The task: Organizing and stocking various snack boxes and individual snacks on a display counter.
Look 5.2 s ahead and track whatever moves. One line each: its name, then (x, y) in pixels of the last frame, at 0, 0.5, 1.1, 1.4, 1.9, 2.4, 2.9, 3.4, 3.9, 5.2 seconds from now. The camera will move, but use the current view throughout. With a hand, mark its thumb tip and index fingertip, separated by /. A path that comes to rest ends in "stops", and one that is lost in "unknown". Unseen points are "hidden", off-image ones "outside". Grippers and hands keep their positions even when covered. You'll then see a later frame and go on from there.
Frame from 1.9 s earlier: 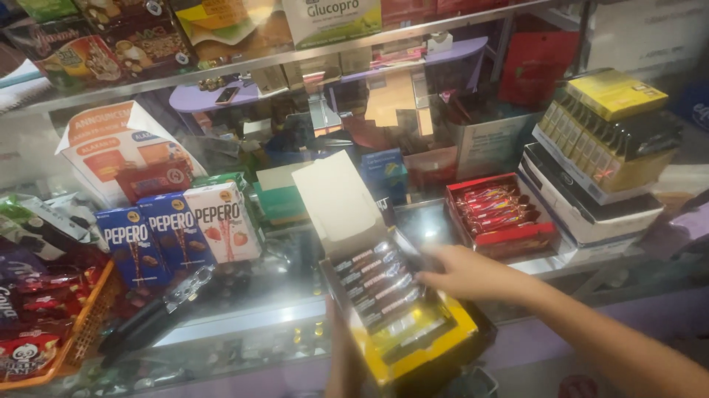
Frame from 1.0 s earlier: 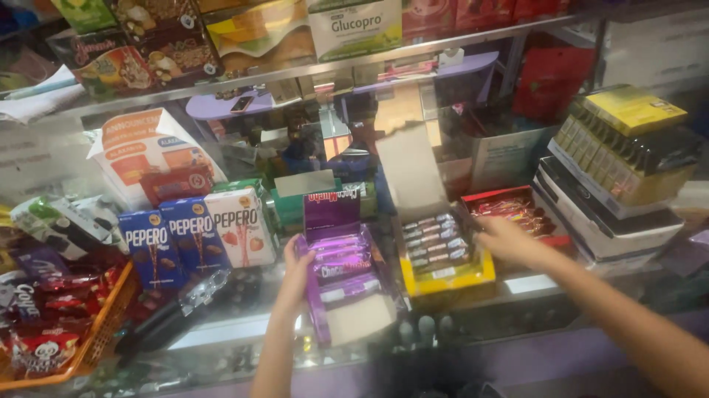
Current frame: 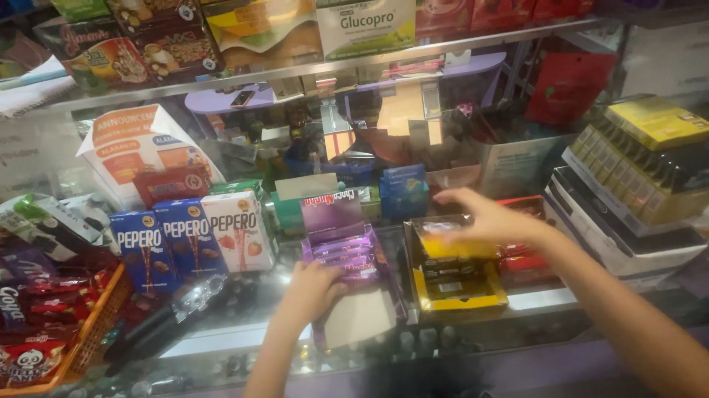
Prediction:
yellow Cloud 9 Overload box: (454, 265) (455, 268) (469, 269) (470, 268) (468, 267) (459, 266) (456, 267) (458, 264) (458, 258) (455, 257)
purple Choco Mucho box: (349, 276) (349, 275) (352, 267) (352, 267) (352, 267) (352, 267) (352, 267) (352, 267) (350, 275) (377, 270)
left hand: (344, 288)/(342, 274) (372, 286)/(365, 264) (435, 246)/(427, 209) (432, 217)/(431, 206) (418, 215)/(422, 212) (430, 216)/(422, 209) (425, 222)/(423, 205) (429, 222)/(416, 197) (314, 248)/(298, 238) (387, 332)/(342, 287)
right hand: (448, 241)/(436, 197) (471, 303)/(460, 224) (494, 209)/(477, 195) (472, 176)/(458, 164) (465, 210)/(452, 195) (452, 212)/(464, 171) (454, 216)/(457, 186) (461, 209)/(468, 184) (463, 200)/(470, 178) (493, 306)/(491, 262)

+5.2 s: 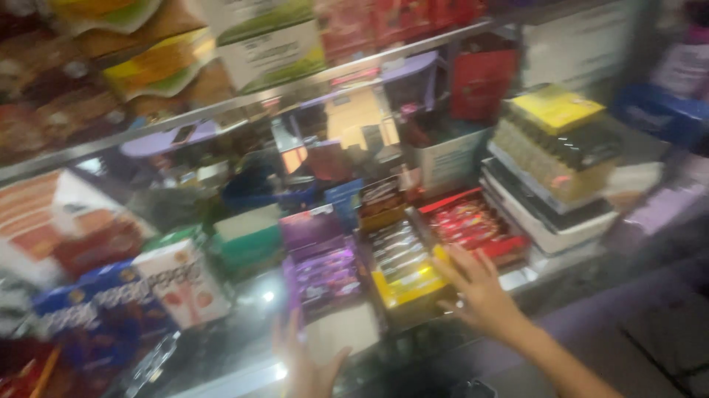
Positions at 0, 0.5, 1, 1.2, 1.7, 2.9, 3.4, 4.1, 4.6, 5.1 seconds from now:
yellow Cloud 9 Overload box: (403, 263) (392, 255) stops
purple Choco Mucho box: (330, 287) hidden hidden hidden hidden (318, 276) stops
red Cloud 9 box: hidden outside outside outside outside outside outside outside (190, 351) (167, 363)
right hand: (444, 306)/(436, 263) outside/(642, 388) outside outside outside outside outside outside (255, 380)/(253, 356) (261, 388)/(258, 362)

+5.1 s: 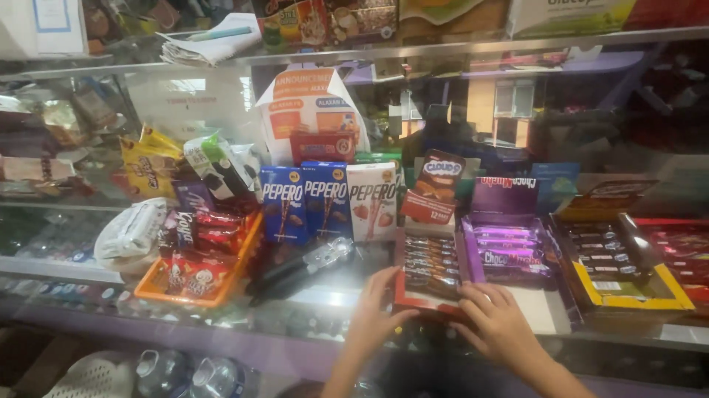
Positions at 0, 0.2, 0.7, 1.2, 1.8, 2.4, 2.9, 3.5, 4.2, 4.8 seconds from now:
red Cloud 9 box: (430, 271) (429, 271) (434, 264) (439, 249) (468, 235) (468, 235) (468, 235) hidden hidden hidden
long black item in clear wrap: (301, 271) (301, 271) (301, 271) (301, 271) (346, 237) (505, 231) (474, 212) hidden hidden hidden
left hand: (416, 313)/(395, 267) (399, 291)/(390, 261) (390, 242)/(378, 233) (355, 271)/(341, 246) (354, 262)/(325, 232) (507, 253)/(486, 216) outside outside outside outside
right hand: (457, 327)/(462, 304) (455, 330)/(460, 307) (454, 320)/(464, 302) (460, 296)/(463, 269) (493, 309)/(506, 281) (651, 388)/(679, 370) outside outside outside outside

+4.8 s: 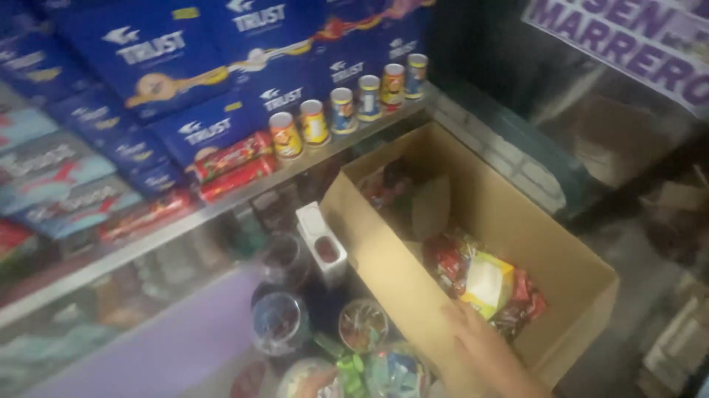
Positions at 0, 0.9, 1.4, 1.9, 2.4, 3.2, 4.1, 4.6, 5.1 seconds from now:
Kinder Joy egg display tray: (388, 188) (388, 188) (388, 188) (388, 188) (396, 195) (394, 199) (394, 203) (420, 176) (466, 210)
small open green and white carton: (428, 208) (425, 216) (476, 279) (445, 284) (444, 285) (444, 284) (442, 286) (473, 280) hidden
left hand: (338, 386)/(339, 367) (424, 346)/(422, 332) (457, 291)/(448, 273) (445, 301)/(438, 291) (444, 303)/(438, 300) (443, 299)/(441, 296) (442, 296)/(442, 298) (461, 282)/(447, 266) (436, 283)/(400, 276)
right hand: (455, 341)/(447, 309) (441, 201)/(428, 185) (449, 247)/(442, 251) (402, 207)/(395, 207) (412, 200)/(405, 201) (440, 206)/(435, 205) (399, 189)/(399, 189) (444, 161)/(442, 159) (483, 171)/(483, 174)

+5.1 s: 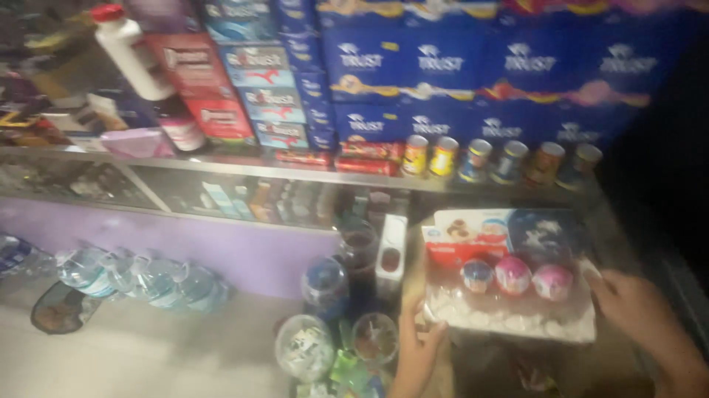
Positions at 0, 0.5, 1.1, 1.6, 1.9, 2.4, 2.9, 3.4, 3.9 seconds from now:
Kinder Joy egg display tray: (507, 279) (315, 292) (111, 318) outside outside outside outside outside outside
left hand: (442, 327)/(417, 296) (243, 338)/(246, 303) (52, 384)/(20, 366) outside outside outside outside outside outside
right hand: (589, 278)/(593, 284) (401, 281)/(408, 277) (159, 298)/(175, 270) (1, 270)/(27, 242) outside outside outside outside outside

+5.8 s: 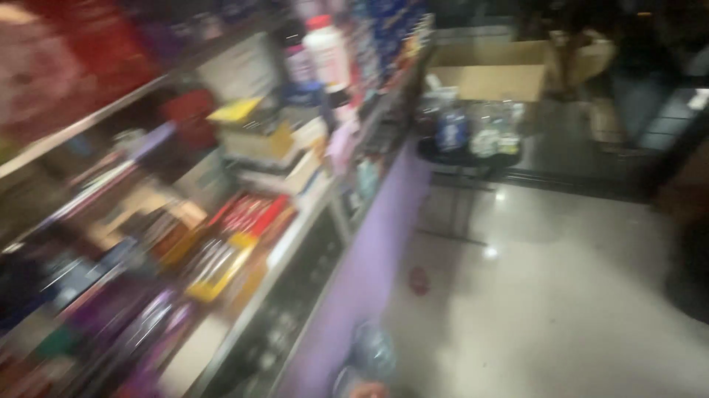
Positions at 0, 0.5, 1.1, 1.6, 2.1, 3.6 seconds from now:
red tray with round holes: hidden hidden hidden (452, 81) (452, 81) (472, 78)

